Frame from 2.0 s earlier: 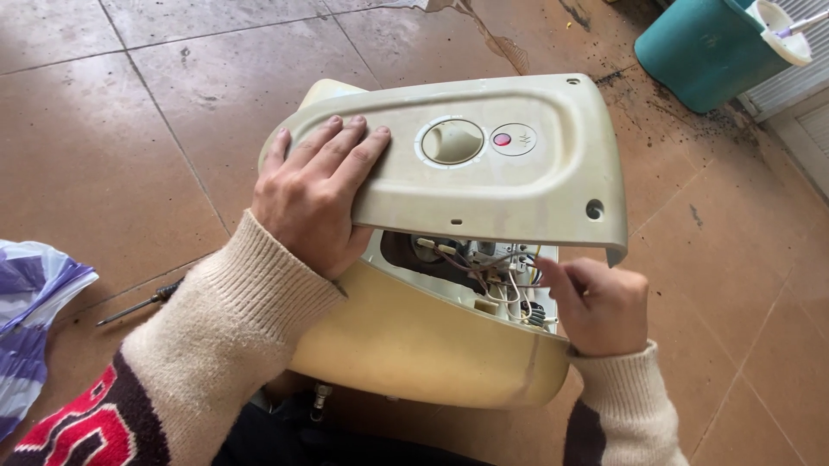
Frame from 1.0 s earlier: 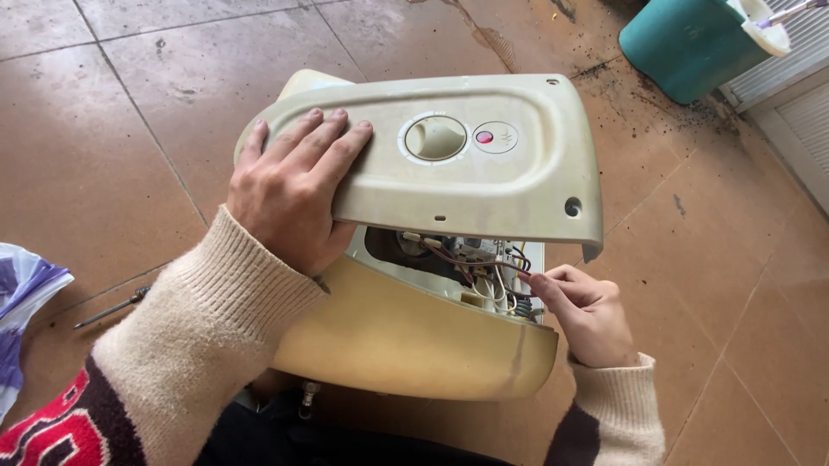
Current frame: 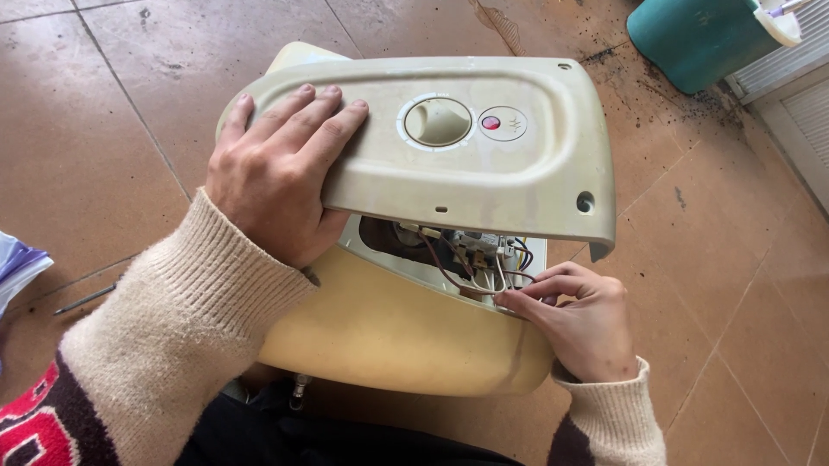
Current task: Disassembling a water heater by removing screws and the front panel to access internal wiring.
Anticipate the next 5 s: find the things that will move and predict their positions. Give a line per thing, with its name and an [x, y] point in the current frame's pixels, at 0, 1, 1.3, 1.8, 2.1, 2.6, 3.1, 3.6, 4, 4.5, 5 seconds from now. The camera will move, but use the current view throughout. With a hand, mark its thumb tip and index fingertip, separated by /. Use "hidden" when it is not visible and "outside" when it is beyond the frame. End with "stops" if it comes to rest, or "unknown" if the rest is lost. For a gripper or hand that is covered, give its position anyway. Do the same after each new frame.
beige front panel with dial: [427, 142] [412, 182] [414, 199] [435, 206] [448, 212] [447, 221] [458, 223] [457, 221] [585, 227] hidden hidden
brown wire with plastic connector: [490, 293] hidden hidden hidden hidden hidden hidden hidden [514, 300] stops
left hand: [340, 177]/[359, 100] [358, 188]/[373, 134] [356, 227]/[385, 160] [434, 294]/[417, 177] [426, 246]/[418, 172] [424, 257]/[426, 190] [426, 258]/[426, 186] [425, 259]/[428, 186] [392, 229]/[396, 146] [428, 284]/[442, 241] [485, 288]/[466, 276]
right hand: [504, 299]/[519, 296] [515, 291]/[528, 272] [538, 292]/[527, 247] [565, 249]/[524, 262] [544, 251]/[538, 294] [538, 230]/[541, 247] [556, 231]/[550, 257] [557, 228]/[553, 250] [655, 267]/[633, 260] unknown

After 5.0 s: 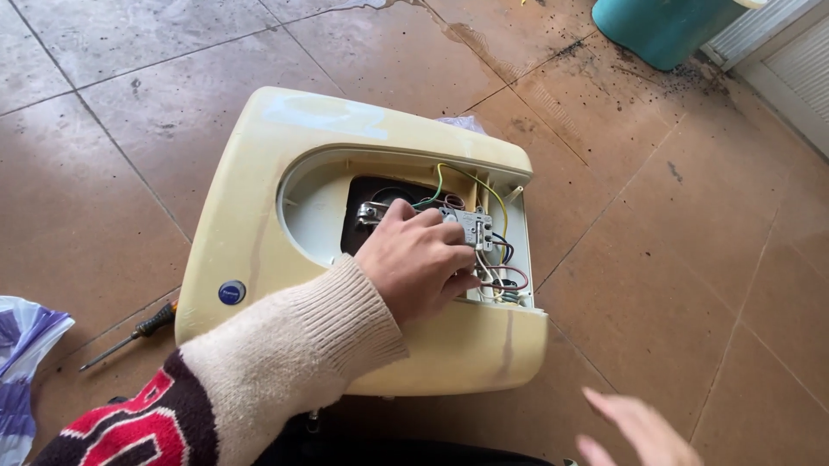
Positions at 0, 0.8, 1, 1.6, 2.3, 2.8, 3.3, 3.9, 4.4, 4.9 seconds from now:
brown wire with plastic connector: [512, 287] [497, 325] [482, 329] [477, 325] [501, 258] [501, 242] [500, 245] [504, 245] [502, 242] [431, 290]
left hand: [474, 281]/[456, 272] [454, 247]/[446, 243] [458, 266]/[449, 266] [480, 343]/[459, 294] [486, 259]/[464, 271] [485, 245]/[476, 242] [482, 246]/[473, 246] [481, 245]/[458, 246] [480, 241]/[458, 241] [420, 314]/[430, 247]
right hand: [584, 422]/[580, 382] [505, 333]/[509, 315] [489, 337]/[499, 317] [479, 328]/[491, 275] [500, 304]/[489, 261] [481, 296]/[497, 270] [508, 287]/[505, 266] [512, 286]/[503, 271] [503, 293]/[503, 272] [510, 312]/[495, 281]

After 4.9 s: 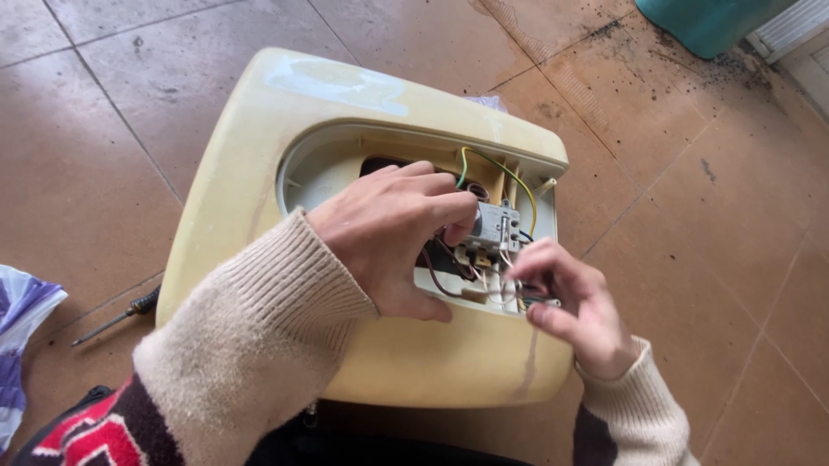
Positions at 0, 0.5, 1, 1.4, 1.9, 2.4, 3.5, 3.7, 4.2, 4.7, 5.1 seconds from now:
brown wire with plastic connector: [443, 289] [480, 306] [487, 313] [476, 308] [481, 307] [513, 328] [502, 367] [496, 373] [489, 355] [535, 343] [566, 388]
left hand: [429, 314]/[445, 242] [380, 235]/[394, 218] [425, 246]/[410, 228] [428, 231]/[416, 227] [400, 228]/[393, 229] [440, 273]/[439, 273] [483, 275]/[487, 279] [497, 281]/[494, 274] [501, 260]/[495, 254] stops
right hand: [530, 317]/[513, 281] [521, 319]/[530, 308] [504, 339]/[524, 314] [507, 330]/[523, 310] [523, 323]/[533, 308] [546, 305]/[546, 307] [546, 327]/[547, 318] [536, 321]/[521, 277] [511, 310]/[512, 275] [545, 273]/[545, 265] [555, 274]/[547, 273]

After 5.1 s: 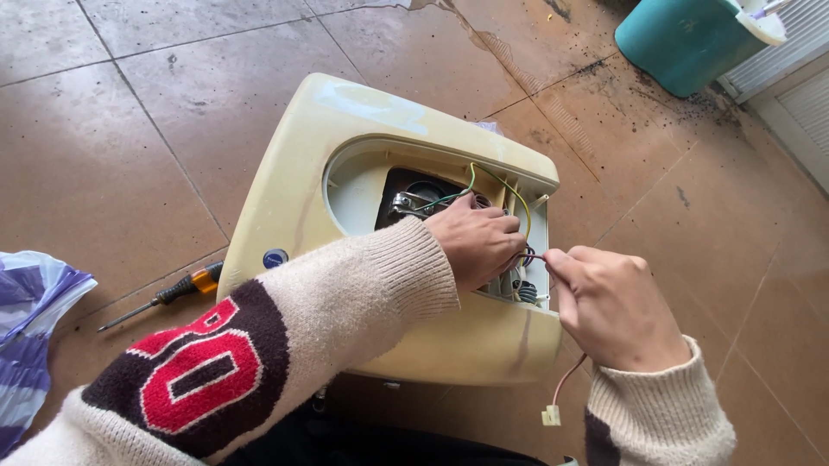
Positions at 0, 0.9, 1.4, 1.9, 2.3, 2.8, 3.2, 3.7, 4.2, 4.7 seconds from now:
brown wire with plastic connector: [570, 369] [548, 334] [535, 296] [526, 315] [545, 247] [549, 245] [549, 243] [534, 155] [481, 122] [501, 143]
white wires with small indicator lamp: hidden [536, 240] [556, 314] [542, 323] [527, 329] [554, 317] [558, 308] [547, 272] [547, 309] [494, 319]
left hand: [510, 260]/[505, 251] [512, 268]/[515, 258] [496, 252]/[525, 244] [528, 256]/[505, 259] [517, 199]/[496, 216] [514, 195]/[487, 210] [510, 214]/[533, 200] [516, 160]/[526, 150] [478, 128]/[488, 118] [520, 148]/[523, 144]
right hand: [559, 272]/[551, 272] [537, 279]/[532, 250] [532, 315]/[541, 302] [521, 317]/[535, 314] [512, 331]/[526, 317] [534, 327]/[546, 307] [526, 306]/[541, 302] [518, 281]/[561, 253] [532, 315]/[552, 313] [496, 335]/[506, 329]

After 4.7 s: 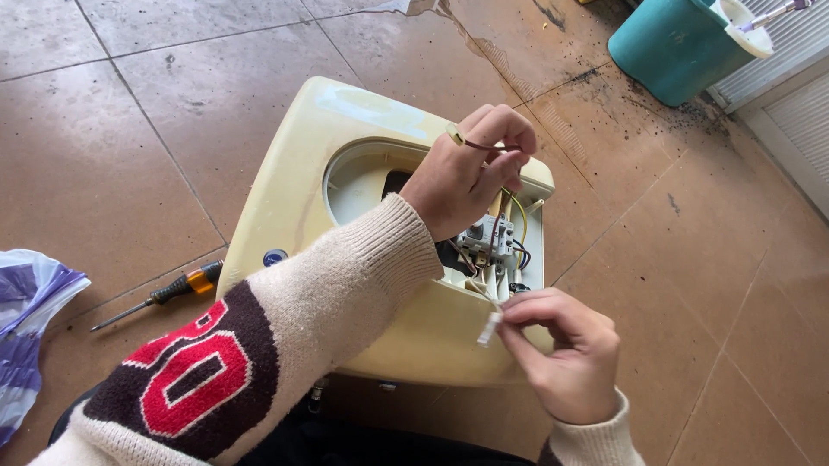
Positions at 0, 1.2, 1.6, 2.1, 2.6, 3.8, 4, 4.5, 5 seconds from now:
brown wire with plastic connector: [503, 149] [623, 295] [577, 217] [523, 196] [494, 207] [501, 214] [489, 248] [489, 263] [493, 269]
white wires with small indicator lamp: [494, 318] [553, 262] [544, 241] [550, 293] [550, 293] [550, 293] [550, 293] [550, 293] [554, 273]
left hand: [520, 154]/[523, 150] [520, 296]/[544, 272] [527, 251]/[556, 218] [517, 187]/[509, 183] [455, 231]/[448, 209] [409, 228]/[420, 218] [414, 234]/[423, 224] stops
right hand: [496, 333]/[505, 327] [593, 224]/[564, 263] [540, 172]/[538, 201] [500, 211]/[512, 200] [516, 223]/[508, 237] [536, 224]/[522, 233] [534, 233]/[523, 246] [525, 251]/[537, 267] [561, 272]/[534, 241]

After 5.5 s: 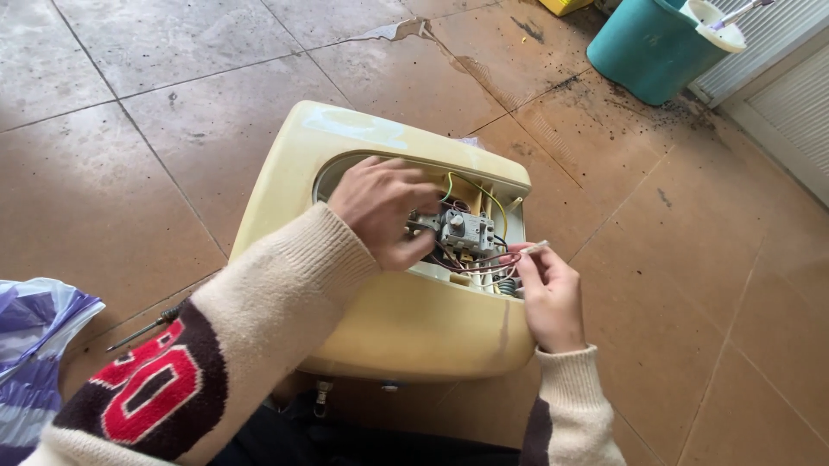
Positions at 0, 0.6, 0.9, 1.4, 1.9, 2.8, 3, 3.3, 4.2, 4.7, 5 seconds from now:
brown wire with plastic connector: [482, 268] [486, 264] [488, 262] [492, 259] [464, 298] [493, 294] stops
white wires with small indicator lamp: [523, 254] [496, 266] [470, 275] [472, 247] [474, 226] [479, 260] [480, 263] [483, 260] [485, 262] [484, 262] [485, 251]
left hand: [435, 231]/[433, 217] [497, 249]/[515, 231] [509, 235]/[507, 233] [480, 234]/[478, 232] [484, 179]/[481, 175] [480, 231]/[479, 234] [473, 237]/[474, 241] [480, 231]/[477, 235] [482, 227]/[475, 239] [466, 212]/[471, 220] [462, 204]/[472, 211]
right hand: [521, 256]/[509, 247] [480, 277]/[478, 275] [480, 257]/[485, 257] [485, 244]/[490, 248] [481, 281]/[479, 298] [486, 252]/[493, 235] [489, 251]/[493, 236] [503, 239]/[495, 232] [490, 248]/[494, 223] [499, 247]/[489, 220] [503, 249]/[489, 210]

